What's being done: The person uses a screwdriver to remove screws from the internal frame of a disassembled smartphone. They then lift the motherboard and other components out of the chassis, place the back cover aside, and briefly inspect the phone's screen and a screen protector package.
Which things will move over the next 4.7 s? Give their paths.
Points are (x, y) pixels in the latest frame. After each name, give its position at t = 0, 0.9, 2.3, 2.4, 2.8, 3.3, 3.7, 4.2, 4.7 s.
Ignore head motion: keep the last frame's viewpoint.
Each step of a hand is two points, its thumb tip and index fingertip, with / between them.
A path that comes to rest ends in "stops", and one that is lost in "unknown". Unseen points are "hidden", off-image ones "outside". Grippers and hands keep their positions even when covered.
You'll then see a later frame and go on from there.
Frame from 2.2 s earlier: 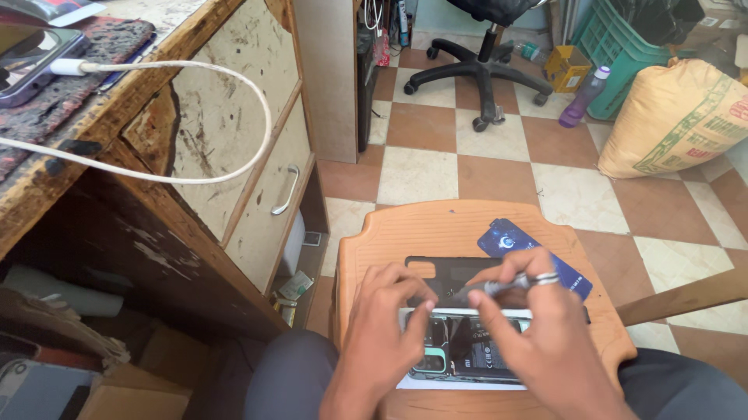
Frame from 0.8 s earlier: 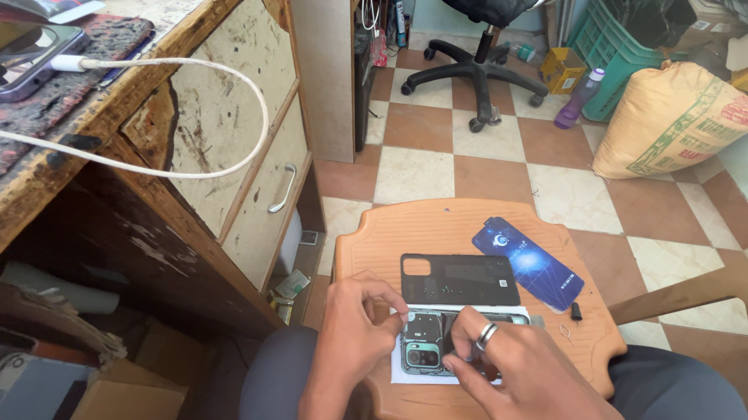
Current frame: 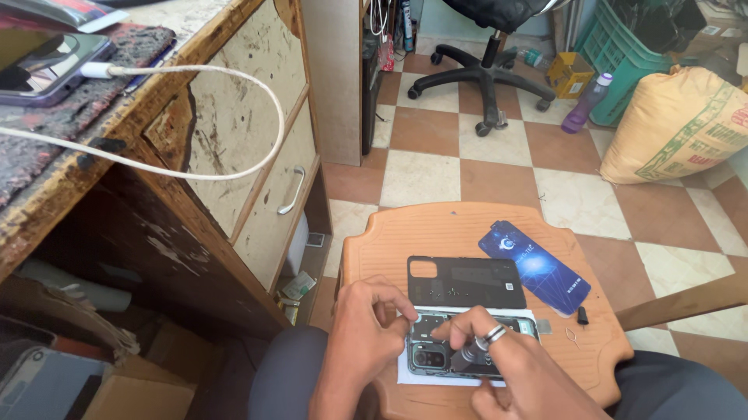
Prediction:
teal smartphone with open back: (467, 345) (465, 345) (483, 333) (477, 336) (469, 343) (478, 345) stops
silver precision screwdriver: (465, 356) (470, 357) (544, 301) (533, 298) (469, 337) (461, 345) (452, 353) (441, 365) (445, 354)
left hand: (404, 321)/(412, 314) (404, 320)/(412, 316) (449, 298)/(451, 289) (447, 296)/(444, 283) (420, 315)/(422, 290) (418, 321)/(417, 303) (414, 319)/(416, 302) (417, 321)/(414, 309) (414, 320)/(412, 313)
right hand: (486, 387)/(465, 351) (481, 380)/(474, 355) (516, 295)/(547, 292) (512, 304)/(538, 299) (443, 346)/(461, 327) (440, 350)/(460, 335) (422, 362)/(428, 367) (412, 362)/(432, 358) (438, 370)/(444, 346)

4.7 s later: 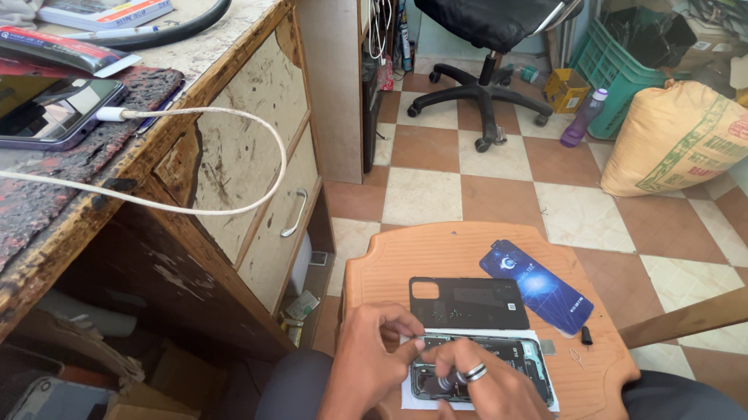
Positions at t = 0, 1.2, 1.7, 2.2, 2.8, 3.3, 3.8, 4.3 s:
silver precision screwdriver: (449, 379) (554, 317) (562, 324) (560, 336) (551, 324) (548, 326) (561, 341) (561, 341)
left hand: (418, 342)/(416, 335) (436, 314)/(434, 311) (457, 345)/(460, 329) (468, 365)/(466, 341) (466, 349)/(463, 338) (456, 337)/(455, 335) (442, 376)/(437, 332) (434, 395)/(431, 341)
right hand: (443, 393)/(449, 369) (533, 317)/(559, 318) (558, 326)/(572, 322) (547, 352)/(547, 329) (547, 356)/(550, 339) (546, 353)/(554, 345) (472, 415)/(462, 375) (489, 406)/(462, 378)

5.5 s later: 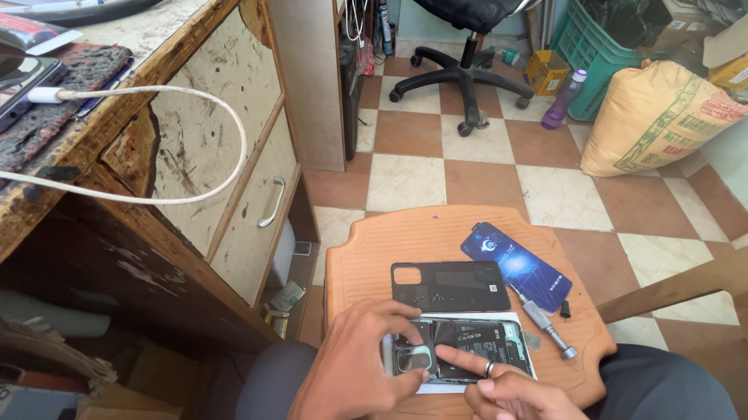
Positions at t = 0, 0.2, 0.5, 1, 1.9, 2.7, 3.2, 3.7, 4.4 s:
teal smartphone with open back: (463, 349) (458, 351) (455, 349) (455, 347) (451, 347) (447, 353) (447, 353) (447, 353) (465, 358)
small camera lens cover: (413, 359) (408, 343) (363, 305) (363, 304) (373, 301) (423, 303) (410, 274) stops
left hand: (422, 377)/(412, 345) (416, 359)/(405, 335) (374, 311)/(362, 294) (372, 311)/(357, 291) (383, 305)/(373, 295) (415, 301)/(420, 288) (375, 300)/(377, 284) (407, 317)/(391, 308) (412, 400)/(404, 312)
right hand: (490, 387)/(448, 360) (489, 384)/(463, 357) (453, 385)/(448, 370) (436, 376)/(430, 359) (431, 370)/(429, 361) (432, 309)/(430, 291) (421, 268)/(425, 260) (494, 379)/(489, 313) (481, 403)/(478, 307)

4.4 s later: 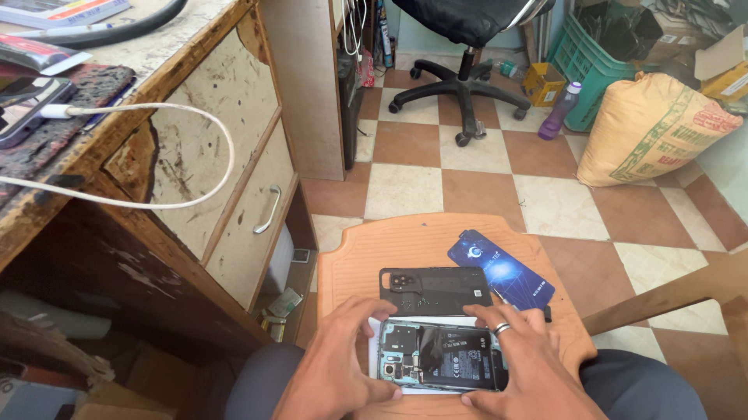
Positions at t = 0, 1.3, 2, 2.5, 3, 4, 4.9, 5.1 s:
teal smartphone with open back: (445, 356) (453, 390) (417, 321) (405, 301) stops
thin metal pry tool: (514, 343) (514, 343) (514, 343) (516, 346) (519, 350) (530, 353) (464, 344) (464, 347)
left hand: (396, 397)/(391, 313) (428, 365)/(446, 351) (417, 344)/(419, 281) (420, 315)/(393, 259) (422, 309)/(384, 259) (432, 315)/(387, 263) stops
right hand: (467, 403)/(465, 309) (477, 381)/(495, 347) (564, 333)/(571, 315) (520, 359)/(533, 356) (525, 365)/(534, 352) (529, 369)/(542, 345) (476, 355)/(472, 347) (475, 355)/(470, 348)

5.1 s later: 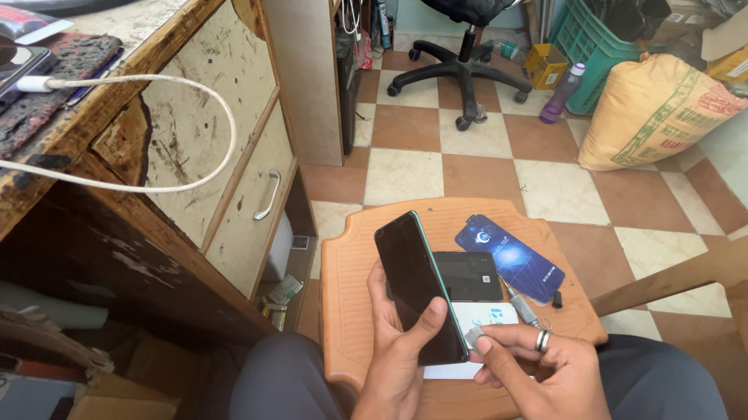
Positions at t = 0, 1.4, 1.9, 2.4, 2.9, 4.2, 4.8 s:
teal smartphone with open back: (421, 288) (426, 295) (433, 301) (430, 297) (429, 296) (439, 294) (439, 292)
thin metal pry tool: (475, 336) (469, 348) (466, 356) (463, 347) (460, 350) hidden hidden
left hand: (444, 299)/(396, 247) (446, 308)/(400, 252) (452, 315)/(413, 257) (451, 311)/(416, 253) (450, 310)/(412, 251) (467, 309)/(408, 251) (478, 304)/(404, 254)
right hand: (485, 344)/(480, 337) (479, 349)/(474, 344) (465, 359)/(463, 360) (469, 355)/(463, 352) (464, 357)/(463, 355) (505, 335)/(501, 317) (484, 341)/(485, 328)

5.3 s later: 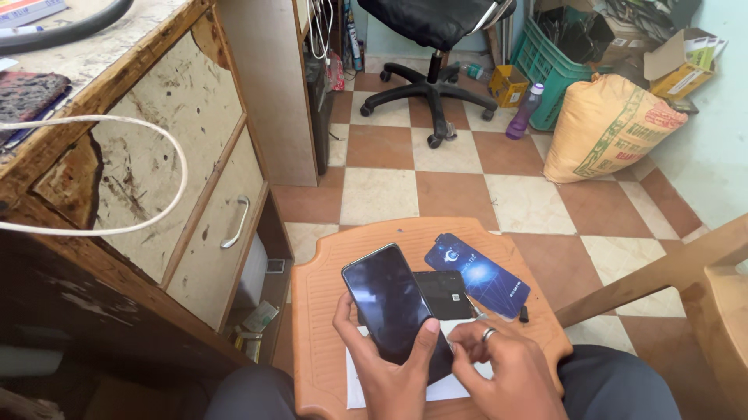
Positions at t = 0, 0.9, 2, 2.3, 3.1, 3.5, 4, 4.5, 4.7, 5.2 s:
teal smartphone with open back: (397, 313) (405, 314) (406, 316) (403, 319) (385, 318) (381, 317) (383, 315) (384, 315) (388, 314) (397, 318)
SIM card tray: hidden (451, 346) (471, 325) (437, 296) stops
left hand: (432, 318)/(355, 285) (435, 319)/(364, 277) (433, 319)/(367, 276) (432, 321)/(369, 278) (405, 318)/(351, 280) (401, 317)/(347, 282) (404, 315)/(348, 280) (408, 320)/(349, 275) (411, 322)/(353, 276) (422, 329)/(365, 278)
right hand: (458, 351)/(459, 331) (456, 352)/(451, 340) (487, 319)/(478, 314) (450, 289)/(449, 282) (434, 351)/(418, 331) (433, 350)/(416, 331) (437, 346)/(423, 328) (436, 340)/(433, 301) (436, 339)/(435, 298) (438, 330)/(435, 296)

